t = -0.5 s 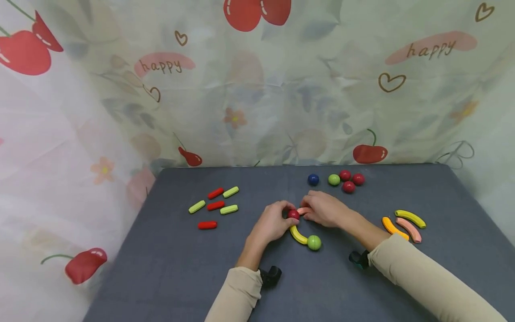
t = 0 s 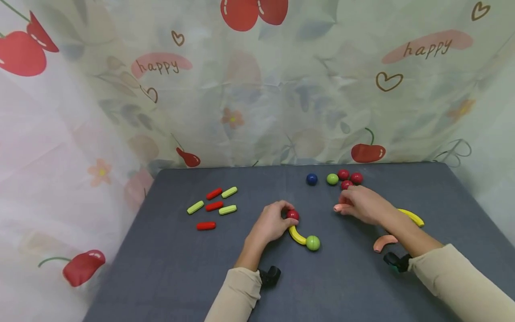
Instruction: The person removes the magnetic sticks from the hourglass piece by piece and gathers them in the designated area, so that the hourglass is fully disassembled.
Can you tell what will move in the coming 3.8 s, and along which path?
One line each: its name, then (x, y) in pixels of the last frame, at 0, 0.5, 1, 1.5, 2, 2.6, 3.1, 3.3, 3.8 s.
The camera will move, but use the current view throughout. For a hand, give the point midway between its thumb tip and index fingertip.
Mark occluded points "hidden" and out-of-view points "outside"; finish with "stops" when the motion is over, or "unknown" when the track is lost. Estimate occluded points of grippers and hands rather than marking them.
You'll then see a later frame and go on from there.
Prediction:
pink curved stick: (343, 207) (352, 214) (366, 223) stops
green ball: (313, 242) (313, 242) (312, 241) (328, 193) (323, 186) stops
yellow curved stick: (296, 236) (296, 236) (296, 236) (296, 235) (297, 236) (301, 235) (323, 237) (350, 232) (358, 239)
red ball: (293, 216) (292, 215) (292, 215) (294, 215) (294, 215) (294, 218) (286, 205) (294, 200) (310, 189)
left hand: (295, 212) (295, 212) (295, 212) (295, 212) (295, 212) (295, 215) (289, 202) (296, 197) (310, 186)
right hand: (336, 209) (342, 224) (303, 241) (321, 195) (317, 185) (303, 239) (323, 240) (347, 233) (356, 238)

